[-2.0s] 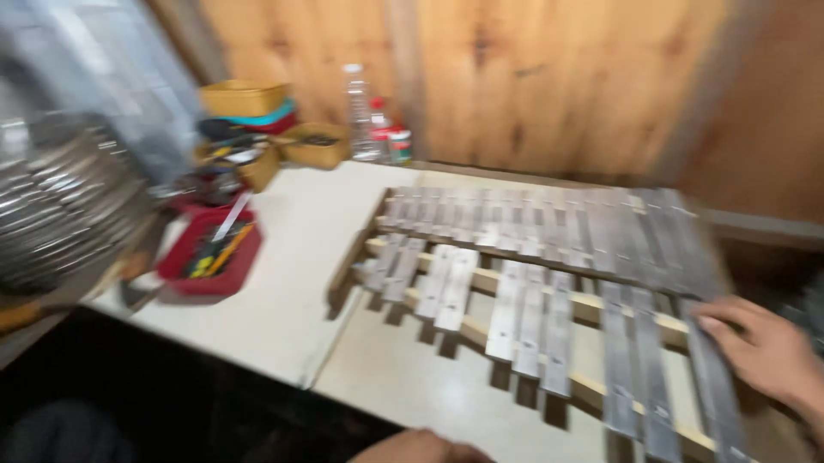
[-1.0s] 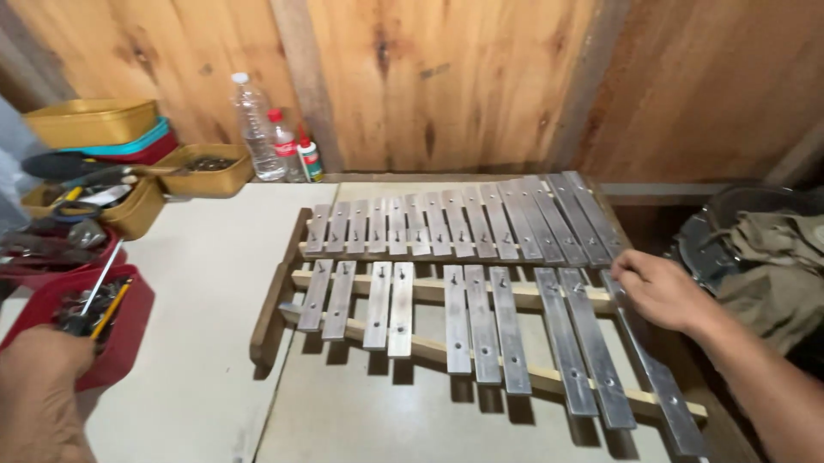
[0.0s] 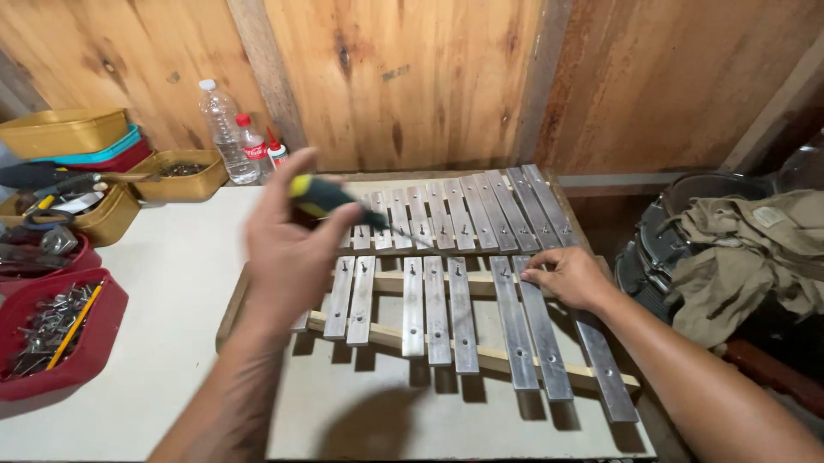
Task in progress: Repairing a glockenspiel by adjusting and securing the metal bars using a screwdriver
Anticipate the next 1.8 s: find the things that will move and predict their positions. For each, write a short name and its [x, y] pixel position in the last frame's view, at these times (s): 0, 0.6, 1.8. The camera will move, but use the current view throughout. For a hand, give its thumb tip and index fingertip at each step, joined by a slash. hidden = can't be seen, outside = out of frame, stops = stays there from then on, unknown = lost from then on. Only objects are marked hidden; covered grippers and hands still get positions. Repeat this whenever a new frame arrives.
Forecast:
black and yellow screwdriver: [350, 210] [487, 204] [566, 144]
left hand: [353, 208]/[319, 155] [488, 193]/[464, 141] [585, 148]/[563, 132]

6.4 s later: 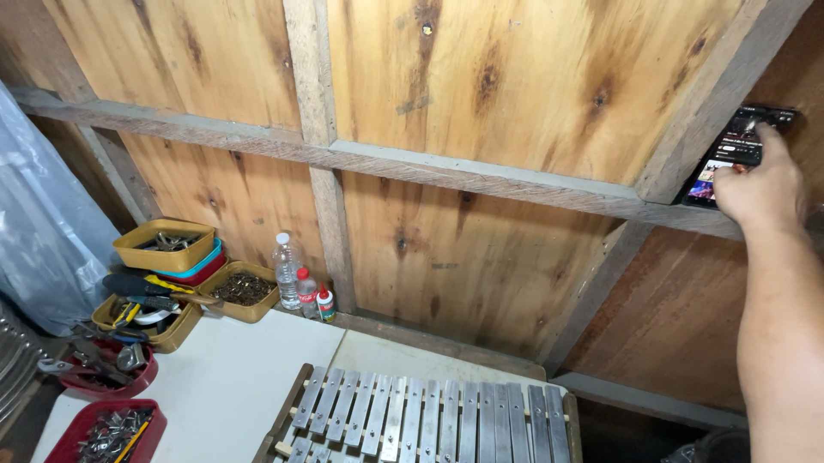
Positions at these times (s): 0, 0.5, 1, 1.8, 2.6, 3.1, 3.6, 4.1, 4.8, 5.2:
black and yellow screwdriver: hidden hidden outside outside outside outside outside [450, 462] stops
right hand: [733, 172]/[758, 126] [757, 300]/[750, 262] outside outside outside outside outside outside outside outside

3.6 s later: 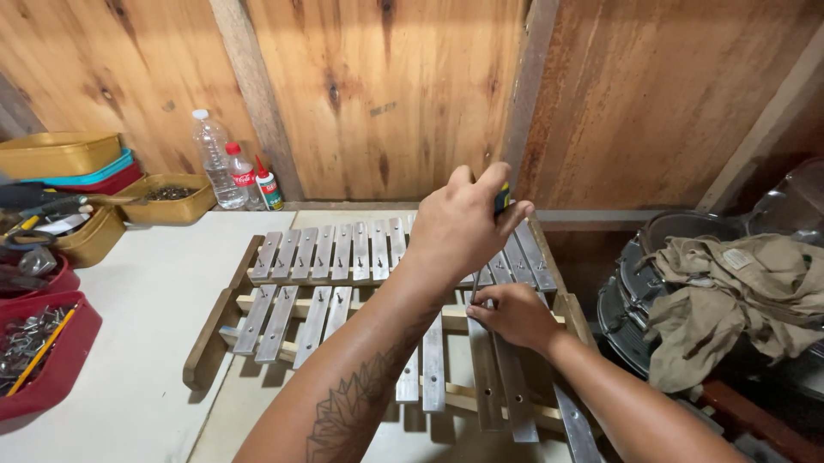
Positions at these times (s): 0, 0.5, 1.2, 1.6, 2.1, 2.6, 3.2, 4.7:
black and yellow screwdriver: [500, 203] [411, 193] [405, 206] [409, 205] [409, 204] [415, 204] [415, 205] [423, 197]
left hand: [515, 211]/[505, 170] [426, 190]/[410, 145] [416, 208]/[403, 162] [421, 209]/[408, 160] [420, 210]/[408, 158] [426, 210]/[414, 158] [427, 211]/[416, 158] [439, 199]/[425, 162]
right hand: [470, 309]/[471, 305] [491, 266]/[485, 272] [431, 312]/[431, 302] stops

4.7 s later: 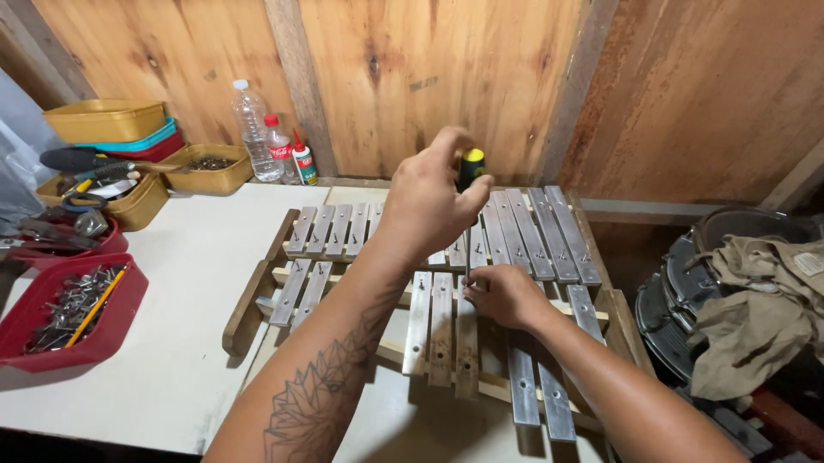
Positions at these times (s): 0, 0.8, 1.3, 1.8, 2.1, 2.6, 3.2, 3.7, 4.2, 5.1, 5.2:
black and yellow screwdriver: [470, 176] [391, 170] [388, 179] [399, 171] [425, 163] [421, 178] [323, 186] [322, 188] [321, 185] [353, 166] [358, 168]
left hand: [488, 179]/[475, 138] [407, 173]/[386, 120] [402, 183]/[381, 132] [407, 176]/[403, 123] [440, 171]/[417, 136] [432, 183]/[415, 150] [333, 170]/[319, 150] [334, 174]/[319, 154] [332, 173]/[318, 151] [363, 168]/[345, 141] [363, 169]/[358, 129]
right hand: [469, 292]/[465, 284] [488, 250]/[486, 257] [432, 288]/[430, 276] [431, 284]/[428, 277] [428, 286]/[426, 279] [422, 285]/[426, 280] [410, 250]/[405, 248] [379, 276]/[381, 268] stops

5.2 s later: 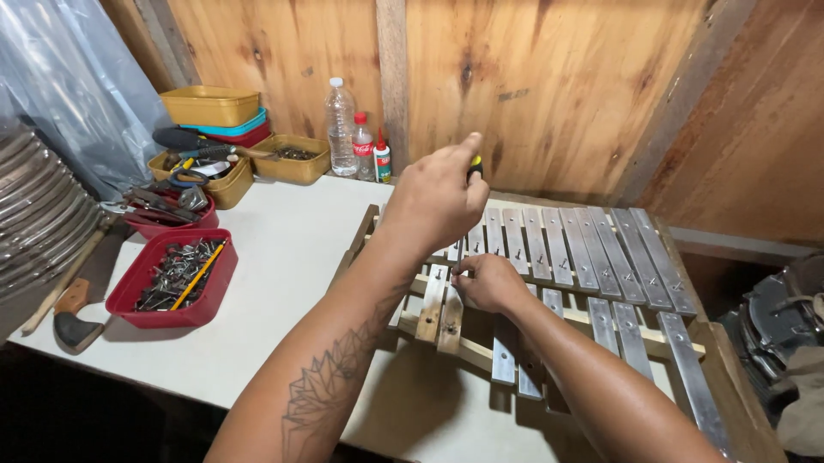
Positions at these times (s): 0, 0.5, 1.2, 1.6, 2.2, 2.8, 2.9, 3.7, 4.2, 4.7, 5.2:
black and yellow screwdriver: [474, 172] [464, 176] [405, 179] [414, 184] [437, 167] [466, 164] [465, 167] [365, 148] [374, 192] [378, 197] [381, 196]
left hand: [481, 173]/[479, 134] [478, 180]/[467, 143] [417, 180]/[394, 129] [425, 187]/[406, 138] [435, 177]/[437, 120] [476, 172]/[468, 135] [478, 175]/[479, 134] [384, 143]/[354, 113] [375, 161]/[354, 138] [379, 159]/[360, 137] [382, 159]/[363, 135]
right hand: [456, 280]/[455, 273] [458, 279]/[458, 274] [506, 218]/[494, 227] [457, 268]/[453, 261] [444, 275]/[444, 268] [437, 279]/[440, 275] [438, 279]/[439, 276] [433, 250]/[436, 248] [445, 230]/[440, 231] [410, 270]/[411, 262] [408, 268]/[410, 261]

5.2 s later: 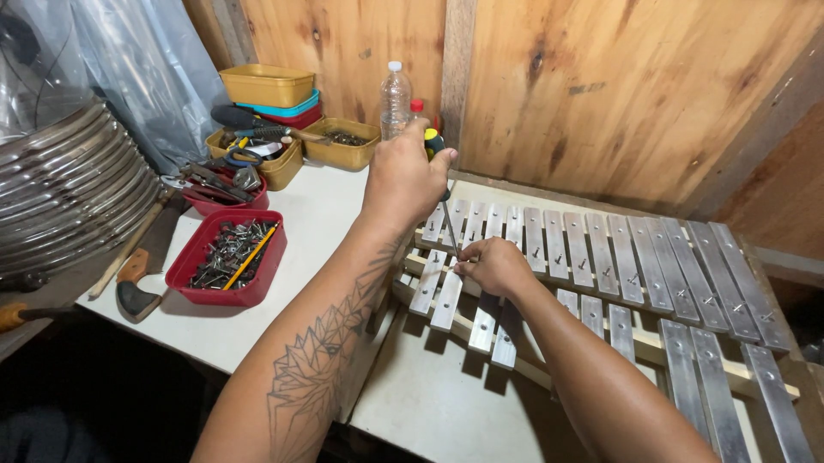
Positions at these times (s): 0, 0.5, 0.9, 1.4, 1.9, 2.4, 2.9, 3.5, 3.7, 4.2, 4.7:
black and yellow screwdriver: [443, 192] [443, 191] [442, 190] [448, 183] [459, 147] [469, 175] [465, 187] [434, 141] [398, 137] [397, 171] [404, 175]
left hand: [449, 152]/[429, 126] [449, 150]/[428, 124] [447, 148]/[428, 123] [456, 142]/[439, 113] [460, 149]/[460, 103] [490, 148]/[475, 115] [487, 151]/[482, 127] [452, 137]/[419, 108] [403, 110]/[366, 79] [399, 150]/[374, 120] [407, 152]/[384, 124]
right hand: [458, 267]/[459, 259] [459, 268]/[460, 259] [460, 269]/[461, 260] [458, 269]/[461, 260] [459, 269]/[462, 260] [459, 268]/[460, 260] [455, 268]/[456, 263] [453, 268]/[457, 267] [460, 238]/[460, 246] [456, 239]/[456, 238] [442, 259]/[437, 251]

